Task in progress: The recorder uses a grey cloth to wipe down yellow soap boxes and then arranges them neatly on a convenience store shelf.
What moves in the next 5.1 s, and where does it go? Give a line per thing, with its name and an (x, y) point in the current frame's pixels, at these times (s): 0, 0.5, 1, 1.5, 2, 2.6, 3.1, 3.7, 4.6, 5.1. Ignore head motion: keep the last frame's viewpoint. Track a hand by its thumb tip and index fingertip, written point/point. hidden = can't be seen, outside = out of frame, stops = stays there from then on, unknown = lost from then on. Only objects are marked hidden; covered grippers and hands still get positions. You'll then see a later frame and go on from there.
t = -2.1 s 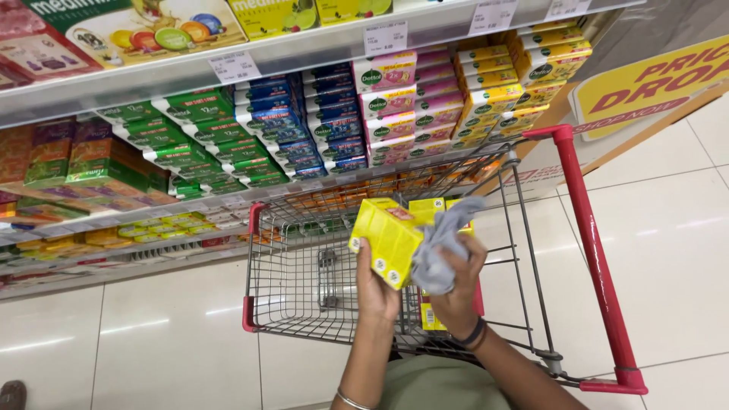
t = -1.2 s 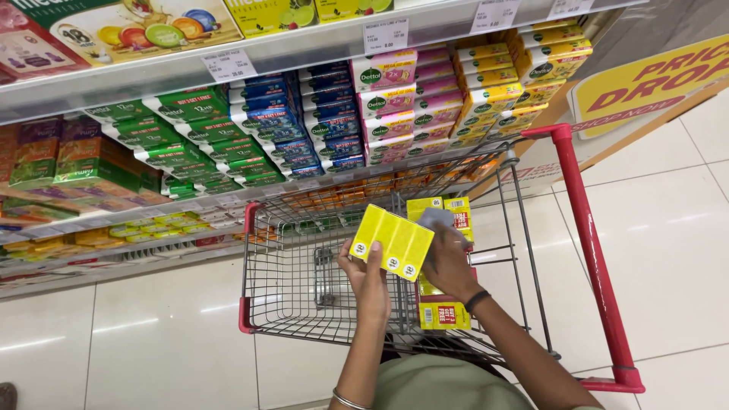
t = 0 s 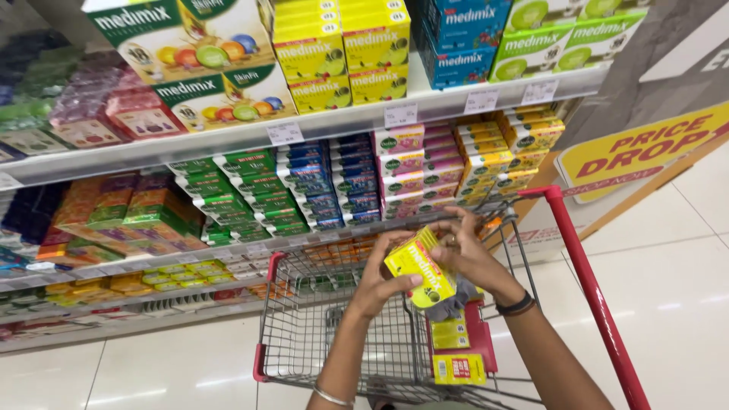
grey cloth: (453, 303) (453, 303) (453, 303) (453, 303) (453, 303) (453, 303) (453, 303) (453, 303) (479, 280) (476, 266)
yellow Medimix soap multipack: (420, 269) (405, 196) outside outside outside outside outside hidden hidden hidden
yellow Medimix soap multipack: (432, 256) (432, 256) (432, 256) (432, 256) (432, 256) (432, 256) (432, 256) (432, 256) (432, 256) (452, 256)
left hand: (417, 281)/(409, 234) (409, 232)/(371, 196) (343, 62)/outside outside outside outside outside (411, 192)/(415, 177) (455, 312)/(445, 272) (457, 298)/(443, 247)
right hand: (439, 251)/(446, 211) (422, 222)/(434, 181) (377, 44)/outside outside outside outside outside (436, 186)/(428, 176) (486, 287)/(476, 271) (490, 280)/(481, 256)

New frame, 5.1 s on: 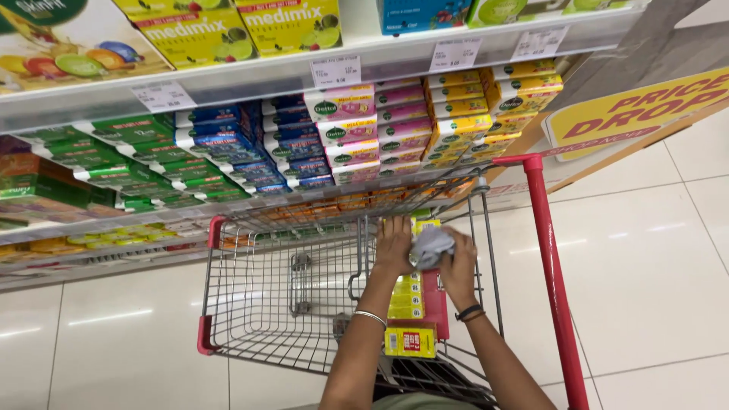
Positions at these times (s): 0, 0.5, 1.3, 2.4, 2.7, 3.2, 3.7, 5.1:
grey cloth: (432, 246) (422, 255) (390, 288) (374, 312) (391, 295) (388, 292) (422, 265) (413, 300)
yellow Medimix soap multipack: (404, 237) (407, 270) (345, 281) (323, 326) (326, 312) (321, 306) (340, 320) (331, 325)
left hand: (413, 269)/(404, 214) (419, 288)/(406, 217) (366, 292)/(354, 217) (313, 272)/(348, 239) (319, 266)/(356, 248) (324, 266)/(361, 248) (337, 274)/(358, 249) (335, 275)/(335, 263)
right hand: (448, 256)/(442, 230) (435, 255)/(423, 230) (395, 294)/(387, 271) (376, 300)/(380, 285) (377, 297)/(395, 279) (373, 298)/(390, 286) (430, 257)/(426, 240) (422, 282)/(404, 263)

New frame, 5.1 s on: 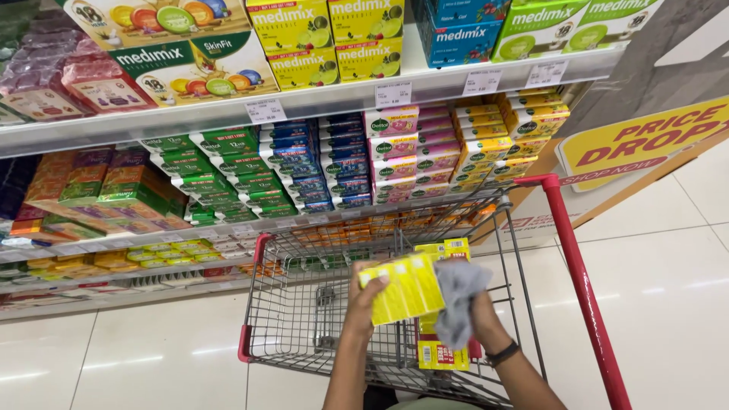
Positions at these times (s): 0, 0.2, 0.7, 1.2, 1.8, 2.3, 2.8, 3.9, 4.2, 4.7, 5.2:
grey cloth: (458, 296) (465, 301) (445, 307) (427, 318) (447, 285) (448, 267) (419, 288) (425, 281) (439, 248) (426, 249) (379, 276)
yellow Medimix soap multipack: (402, 288) (415, 288) (415, 308) (403, 303) (406, 294) (408, 285) (390, 273) (423, 279) (400, 278) (386, 260) (403, 245)
left hand: (384, 275)/(381, 268) (387, 273)/(390, 264) (390, 274)/(415, 267) (373, 271)/(404, 264) (370, 272)/(395, 259) (370, 269)/(388, 252) (374, 272)/(373, 269) (437, 314)/(418, 275) (410, 301)/(387, 269) (405, 280)/(369, 258) (400, 265)/(359, 236)
right hand: (465, 281)/(445, 269) (463, 291)/(454, 266) (433, 299)/(441, 276) (440, 319)/(429, 306) (448, 270)/(445, 253) (450, 276)/(443, 255) (412, 306)/(428, 282) (441, 306)/(433, 285) (446, 269)/(453, 253) (430, 280)/(425, 266) (425, 250)/(422, 234)

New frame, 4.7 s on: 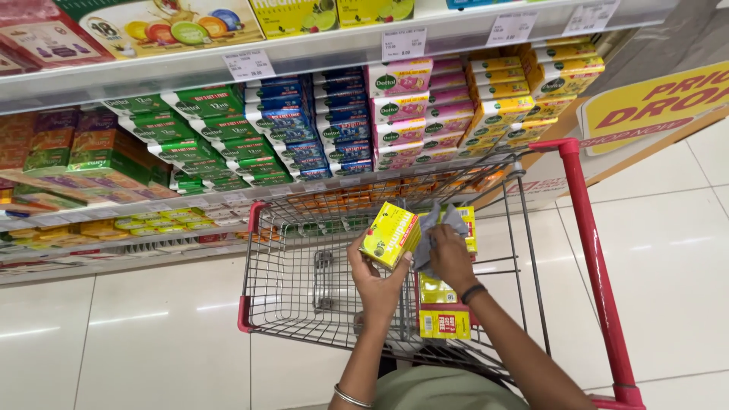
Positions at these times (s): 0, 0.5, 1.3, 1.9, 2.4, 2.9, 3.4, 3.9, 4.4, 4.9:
grey cloth: (437, 231) (397, 302) stops
yellow Medimix soap multipack: (390, 235) (409, 223) (377, 41) outside outside outside outside outside outside outside
left hand: (409, 256)/(371, 233) (406, 247)/(360, 212) (372, 132)/(306, 35) outside outside outside outside outside outside outside
right hand: (434, 251)/(429, 236) (433, 226)/(429, 206) (409, 123)/(451, 27) outside outside outside outside outside outside outside

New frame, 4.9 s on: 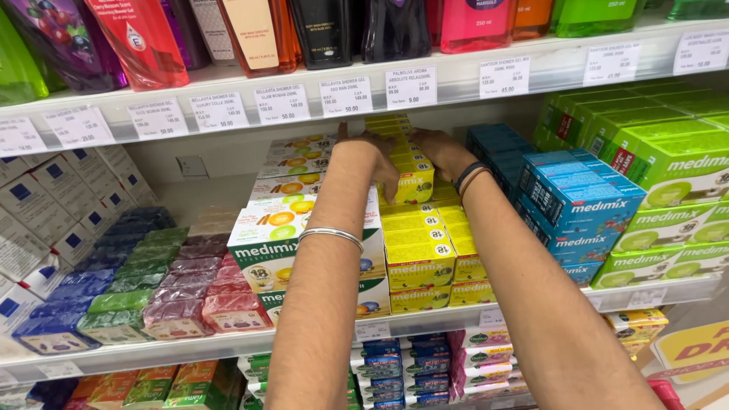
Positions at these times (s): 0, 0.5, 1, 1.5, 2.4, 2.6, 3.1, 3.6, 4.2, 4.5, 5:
yellow Medimix soap multipack: (388, 125) (390, 127) (389, 127) (421, 173) hidden hidden hidden hidden hidden hidden hidden
yellow Medimix soap multipack: (407, 171) (406, 173) (409, 172) (425, 207) hidden hidden hidden hidden hidden hidden hidden
left hand: (386, 204)/(391, 150) (388, 203)/(393, 147) (392, 201)/(394, 148) (478, 275)/(476, 251) outside outside outside outside outside outside outside
right hand: (409, 136)/(402, 142) (415, 138)/(409, 144) (416, 138)/(413, 141) (497, 252)/(481, 234) outside outside outside outside outside outside outside

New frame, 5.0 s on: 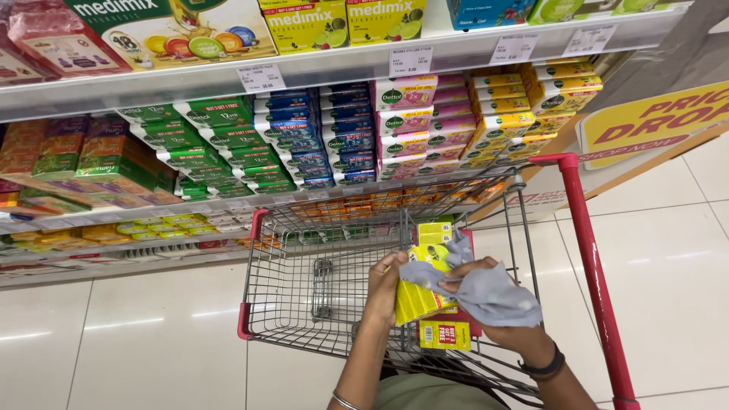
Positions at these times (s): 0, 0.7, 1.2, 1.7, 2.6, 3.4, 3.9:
grey cloth: (487, 293) (499, 254) (490, 246) (498, 247) (462, 242) (465, 274) (475, 283)
yellow Medimix soap multipack: (420, 288) (432, 264) (443, 269) (438, 276) (429, 287) (398, 264) (416, 258)
left hand: (406, 258)/(414, 257) (413, 250)/(428, 252) (433, 271)/(415, 263) (406, 264)/(419, 253) (413, 280)/(414, 239) (383, 257)/(377, 249) (403, 258)/(394, 251)
right hand: (457, 298)/(442, 283) (466, 255)/(469, 237) (461, 252)/(455, 234) (473, 247)/(475, 231) (464, 234)/(451, 230) (444, 279)/(438, 272) (456, 281)/(456, 270)

